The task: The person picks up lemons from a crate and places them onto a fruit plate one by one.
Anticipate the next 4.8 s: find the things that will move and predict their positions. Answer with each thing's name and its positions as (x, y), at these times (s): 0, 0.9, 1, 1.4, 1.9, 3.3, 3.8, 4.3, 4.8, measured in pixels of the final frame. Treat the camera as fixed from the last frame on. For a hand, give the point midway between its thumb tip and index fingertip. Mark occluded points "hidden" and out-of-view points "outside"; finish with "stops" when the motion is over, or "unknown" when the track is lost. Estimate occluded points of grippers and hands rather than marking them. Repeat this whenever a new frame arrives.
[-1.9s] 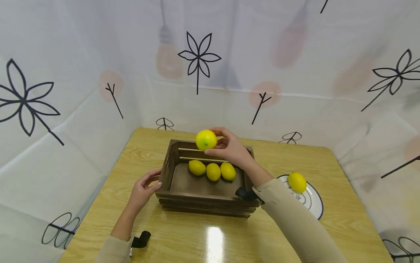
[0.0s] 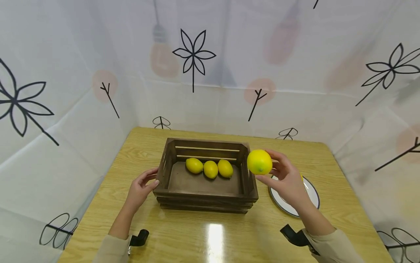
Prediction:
yellow lemon: (259, 162) (294, 161) (296, 162) (304, 164) (310, 170) (310, 190) (307, 191) stops
right hand: (268, 165) (300, 164) (303, 164) (312, 165) (318, 171) (319, 190) stops

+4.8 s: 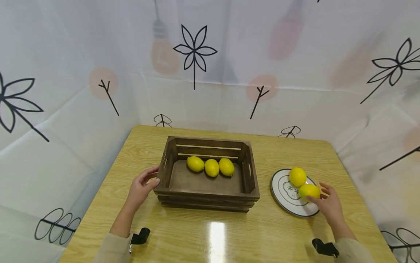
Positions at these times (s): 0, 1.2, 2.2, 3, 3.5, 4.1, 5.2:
right hand: (321, 189) (318, 172) (304, 161) (297, 153) (290, 148) (281, 140) (267, 132)

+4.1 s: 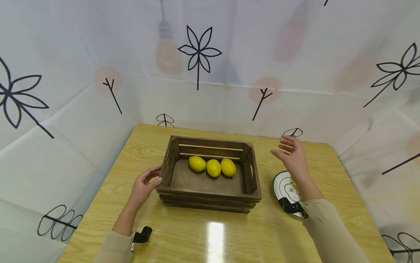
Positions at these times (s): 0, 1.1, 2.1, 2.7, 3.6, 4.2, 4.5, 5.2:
right hand: (283, 142) (270, 133) (253, 129) (242, 131) (219, 131) (206, 148) (200, 156) (201, 163)

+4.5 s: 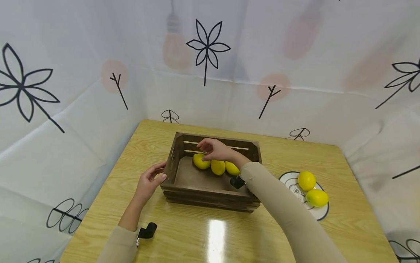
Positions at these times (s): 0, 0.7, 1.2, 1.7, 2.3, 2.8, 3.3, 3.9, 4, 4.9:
yellow lemon: (201, 161) (201, 160) (201, 167) (198, 160) (198, 148) (205, 140) (215, 135) (231, 136) (233, 137) (258, 152)
right hand: (206, 154) (206, 161) (204, 167) (202, 159) (204, 148) (211, 139) (222, 133) (239, 135) (242, 136) (268, 150)

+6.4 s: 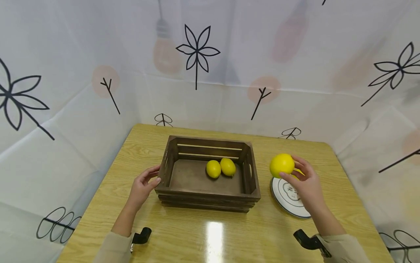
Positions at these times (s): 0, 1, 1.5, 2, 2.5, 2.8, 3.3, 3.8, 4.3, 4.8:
yellow lemon: (282, 166) (287, 172) (286, 178) stops
right hand: (291, 166) (298, 171) (297, 176) (296, 176) (297, 177) (298, 177) (300, 182) (302, 179) (300, 169) (294, 161)

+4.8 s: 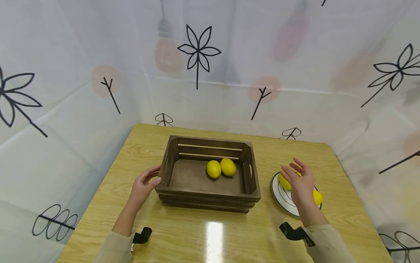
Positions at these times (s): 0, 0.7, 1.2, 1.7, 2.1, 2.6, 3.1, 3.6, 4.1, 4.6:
right hand: (295, 161) (285, 153) (279, 146) (273, 140) (266, 137) (258, 133) (248, 130) (235, 131) (221, 138) (213, 155)

